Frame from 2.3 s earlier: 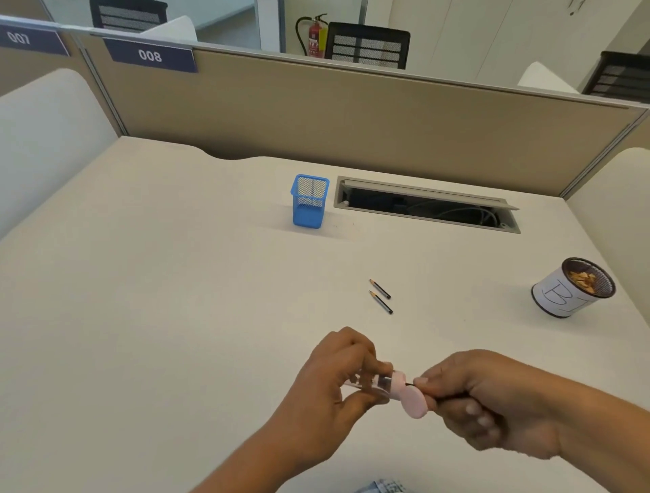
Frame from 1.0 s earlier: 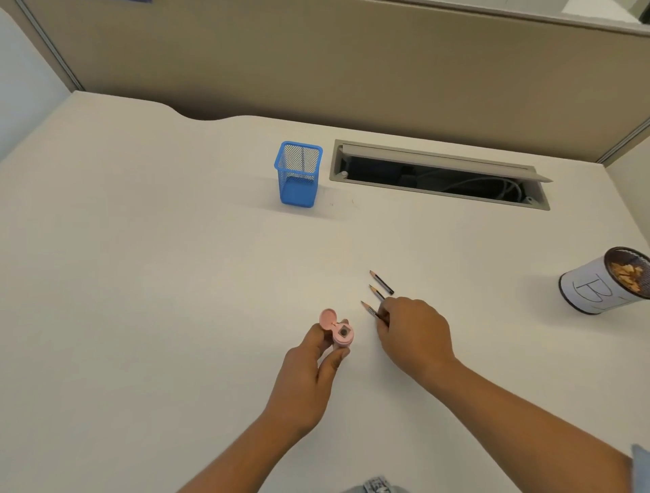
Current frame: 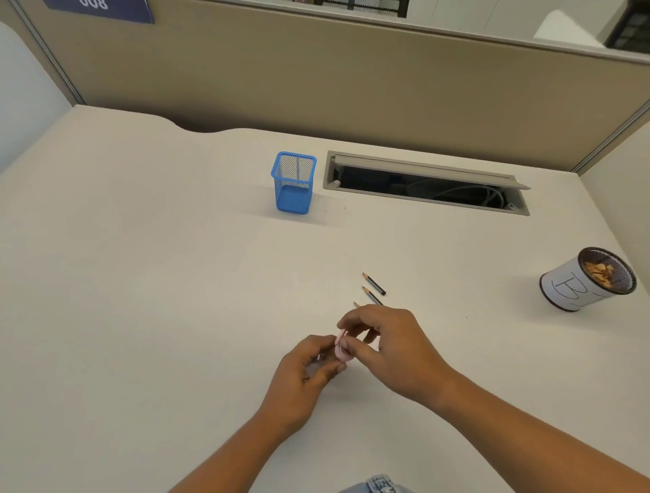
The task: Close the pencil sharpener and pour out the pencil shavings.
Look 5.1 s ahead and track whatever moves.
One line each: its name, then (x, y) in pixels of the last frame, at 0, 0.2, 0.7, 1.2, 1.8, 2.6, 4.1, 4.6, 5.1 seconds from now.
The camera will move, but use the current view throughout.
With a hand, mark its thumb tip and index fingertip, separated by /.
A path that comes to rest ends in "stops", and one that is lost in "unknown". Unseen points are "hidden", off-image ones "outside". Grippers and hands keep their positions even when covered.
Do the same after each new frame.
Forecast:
clear sharpener container: (323, 351) (320, 354) (328, 376) (335, 394) (367, 377) hidden (458, 321) (510, 302) (567, 278)
pink sharpener cap: (343, 347) (343, 342) (351, 363) (369, 389) (391, 377) hidden (504, 320) (567, 301) (525, 326)
left hand: (341, 359)/(347, 343) (338, 352)/(346, 337) (349, 378)/(362, 361) (359, 406)/(363, 373) (379, 386)/(395, 360) (521, 385)/(525, 398) (462, 334)/(469, 312) (511, 314)/(521, 290) (566, 287)/(573, 266)
right hand: (342, 339)/(337, 330) (348, 348)/(346, 338) (357, 371)/(351, 364) (363, 391)/(369, 367) (381, 382)/(384, 356) (530, 353)/(555, 383) (500, 315)/(491, 313) (570, 302)/(554, 293) (526, 323)/(524, 319)

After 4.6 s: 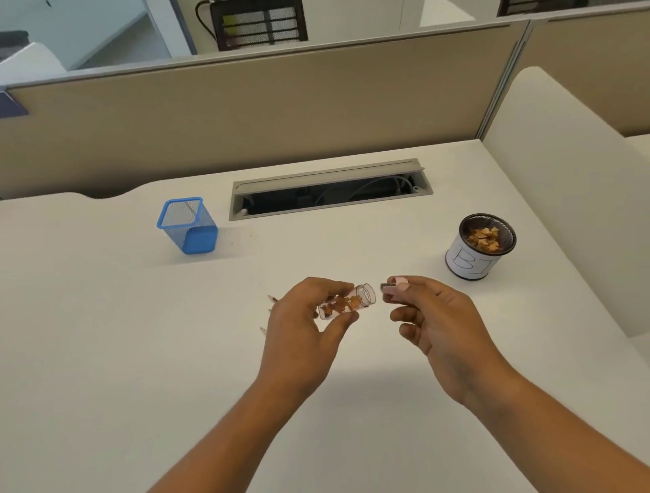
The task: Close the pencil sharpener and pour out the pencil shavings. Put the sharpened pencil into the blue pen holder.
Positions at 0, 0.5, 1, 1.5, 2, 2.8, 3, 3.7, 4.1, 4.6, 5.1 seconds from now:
clear sharpener container: (346, 302) (419, 259) (471, 219) (478, 214) (485, 209) (303, 378) (274, 405) (182, 437) (194, 425) (267, 370) (280, 364)
pink sharpener cap: (396, 288) (417, 310) (423, 307) (422, 307) (427, 303) (353, 370) (312, 396) (221, 424) (232, 414) (290, 365) (300, 359)
left hand: (351, 313)/(351, 288) (422, 268)/(420, 246) (472, 221)/(476, 208) (469, 229)/(489, 221) (490, 212)/(495, 194) (311, 393)/(305, 365) (286, 415)/(279, 388) (194, 453)/(196, 412) (210, 438)/(212, 405) (257, 377)/(262, 353) (269, 366)/(274, 347)
right hand: (398, 288)/(385, 283) (417, 307)/(416, 303) (422, 302)/(421, 302) (422, 302)/(420, 304) (425, 303)/(424, 298) (350, 386)/(348, 358) (310, 405)/(302, 382) (217, 442)/(208, 409) (225, 432)/(219, 403) (288, 376)/(282, 363) (300, 366)/(296, 355)

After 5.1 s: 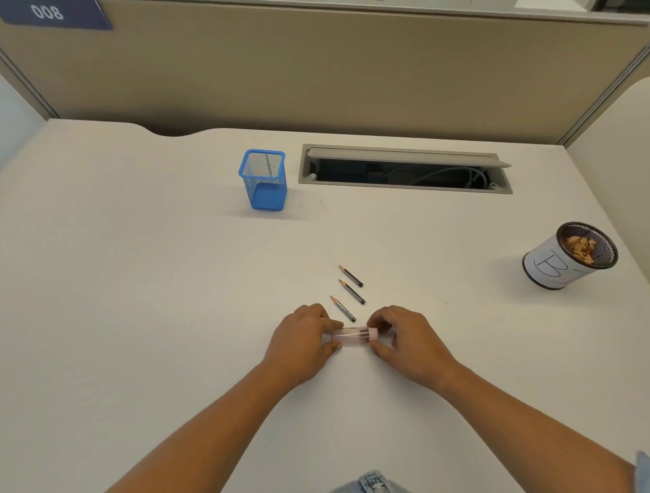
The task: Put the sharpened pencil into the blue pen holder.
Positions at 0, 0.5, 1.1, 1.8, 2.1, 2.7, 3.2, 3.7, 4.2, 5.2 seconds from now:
short grey pencil: (343, 309) (343, 309) (343, 309) (344, 310) (342, 306) (296, 269) (253, 158) (269, 176) (270, 180) (271, 190)
short dark pencil: (351, 292) (351, 292) (351, 292) (351, 292) (350, 284) (341, 279) (346, 256) (347, 255) (339, 248) hidden
short black pencil: (350, 275) (350, 275) (350, 275) (349, 275) (352, 276) (345, 278) (351, 251) (352, 252) (344, 243) (288, 149)
left hand: (342, 336)/(344, 318) (339, 340)/(336, 311) (341, 333)/(327, 305) (339, 299)/(344, 290) (335, 300)/(336, 299) (289, 272)/(294, 268) (243, 144)/(249, 147) (271, 170)/(261, 168) (265, 156)/(264, 153) (258, 156)/(256, 155)
right hand: (372, 341)/(370, 331) (370, 344)/(366, 325) (360, 341)/(365, 311) (353, 285)/(356, 270) (354, 287)/(355, 272) (352, 286)/(352, 283) (344, 259)/(347, 262) (345, 260)/(347, 259) (338, 250)/(339, 248) (284, 160)/(285, 141)

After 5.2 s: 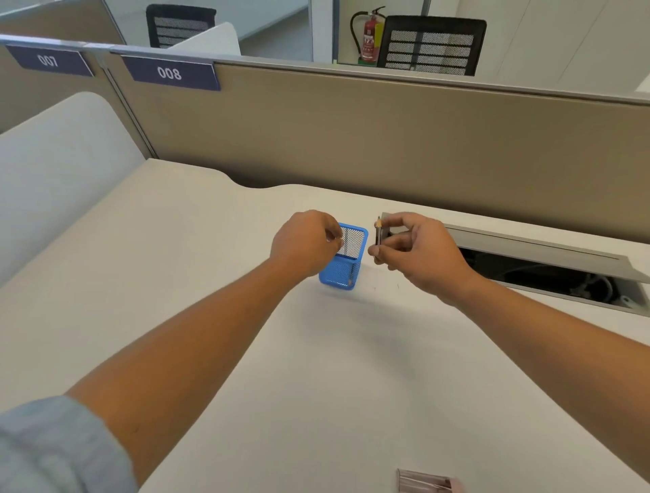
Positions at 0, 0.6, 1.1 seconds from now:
short black pencil: (378, 236) (359, 248) (356, 253)
left hand: (340, 235)/(337, 232) (318, 252)/(311, 241) (329, 314)/(307, 288)
right hand: (372, 249)/(376, 228) (364, 242)/(370, 239) (358, 246)/(356, 245)

